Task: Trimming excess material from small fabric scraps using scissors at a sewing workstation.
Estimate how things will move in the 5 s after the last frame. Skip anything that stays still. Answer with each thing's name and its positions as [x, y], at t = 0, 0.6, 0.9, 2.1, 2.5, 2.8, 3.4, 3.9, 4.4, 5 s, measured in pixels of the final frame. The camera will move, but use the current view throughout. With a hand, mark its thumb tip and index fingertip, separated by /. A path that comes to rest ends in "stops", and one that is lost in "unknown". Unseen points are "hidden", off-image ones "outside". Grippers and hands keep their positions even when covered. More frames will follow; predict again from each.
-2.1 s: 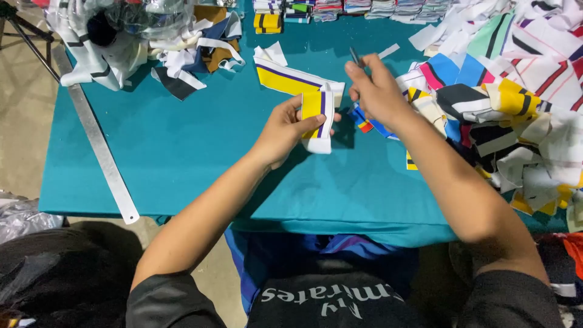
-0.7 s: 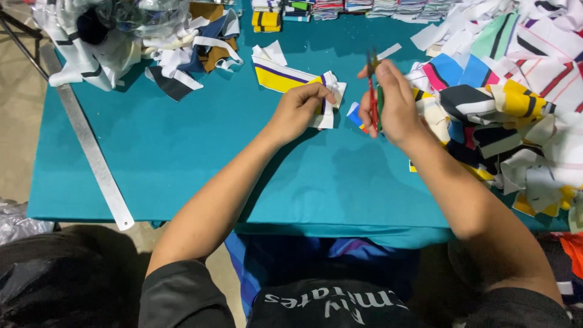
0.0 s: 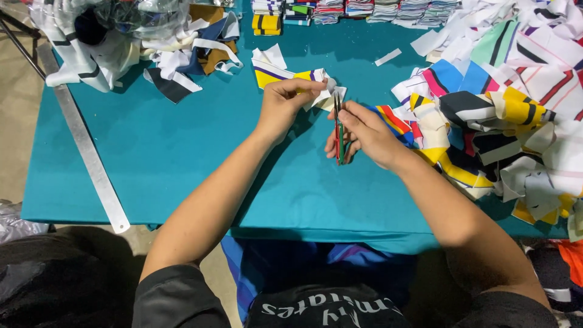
red and green thread snips: [340, 132] [340, 137] [339, 137] [343, 136] [343, 136] [344, 136] [344, 136] [350, 126] stops
left hand: [320, 91]/[328, 80] [326, 94]/[326, 86] [326, 94]/[336, 86] [336, 103]/[337, 81] [335, 103]/[336, 82] [337, 105]/[338, 84] [333, 98]/[336, 81] [331, 95]/[334, 80] [338, 100]/[340, 81] [341, 99]/[338, 78]
right hand: [340, 112]/[328, 119] [336, 118]/[324, 115] [337, 117]/[324, 116] [339, 113]/[331, 112] [338, 114]/[331, 113] [336, 111]/[331, 111] [336, 112]/[329, 109] [345, 106]/[331, 105] [342, 104]/[334, 109] [344, 103]/[336, 111]

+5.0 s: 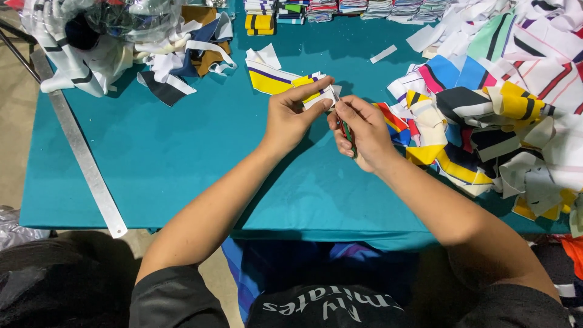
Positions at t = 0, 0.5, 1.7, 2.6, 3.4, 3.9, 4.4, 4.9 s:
red and green thread snips: [346, 129] [346, 130] [345, 131] [343, 130] [349, 117] [341, 125] stops
left hand: [335, 98]/[332, 77] [335, 100]/[331, 78] [332, 97]/[328, 74] [322, 89]/[328, 74] [311, 85]/[316, 70] [315, 90]/[326, 74] [325, 90]/[328, 74] [328, 94]/[327, 74]

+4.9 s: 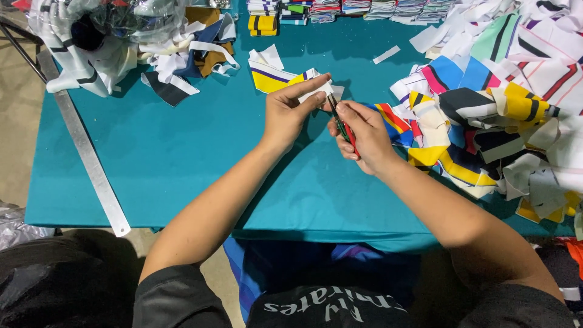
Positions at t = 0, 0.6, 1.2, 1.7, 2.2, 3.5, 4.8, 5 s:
red and green thread snips: [344, 128] [348, 129] [348, 130] [347, 130] [349, 131] [348, 132] [336, 119] [335, 121]
left hand: [331, 95]/[329, 75] [331, 99]/[330, 76] [330, 92]/[332, 76] [331, 93]/[329, 72] [335, 97]/[333, 76] [337, 100]/[335, 81] [319, 75]/[327, 67] [317, 78]/[322, 71]
right hand: [339, 105]/[327, 107] [339, 105]/[330, 106] [338, 107]/[328, 107] [339, 107]/[328, 107] [339, 107]/[328, 107] [338, 108]/[329, 110] [328, 89]/[318, 93] [327, 93]/[316, 96]

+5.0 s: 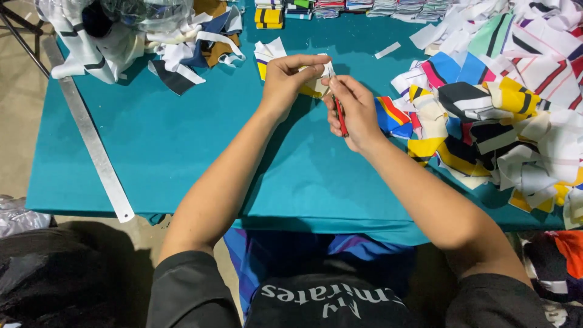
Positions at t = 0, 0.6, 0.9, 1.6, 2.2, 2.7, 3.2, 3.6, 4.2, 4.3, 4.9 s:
left hand: [322, 66]/[327, 60] [329, 73]/[331, 54] [330, 73]/[331, 52] [330, 76]/[332, 53] [332, 79]/[334, 56] [333, 79]/[334, 53] [336, 81]/[337, 55] [336, 83]/[337, 56] [336, 77]/[337, 53] [332, 71]/[335, 52] [335, 76]/[334, 54]

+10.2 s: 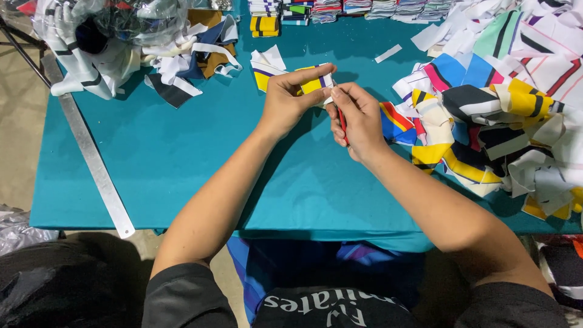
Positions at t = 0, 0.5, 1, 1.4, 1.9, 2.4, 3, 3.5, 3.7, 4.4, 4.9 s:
left hand: [338, 93]/[334, 65] [338, 93]/[334, 66] [331, 82]/[332, 64] [335, 90]/[335, 67] [331, 81]/[334, 61] [327, 83]/[327, 70] [333, 90]/[332, 68] [339, 90]/[336, 67] [341, 91]/[337, 65] [334, 86]/[332, 65] [338, 90]/[335, 68]

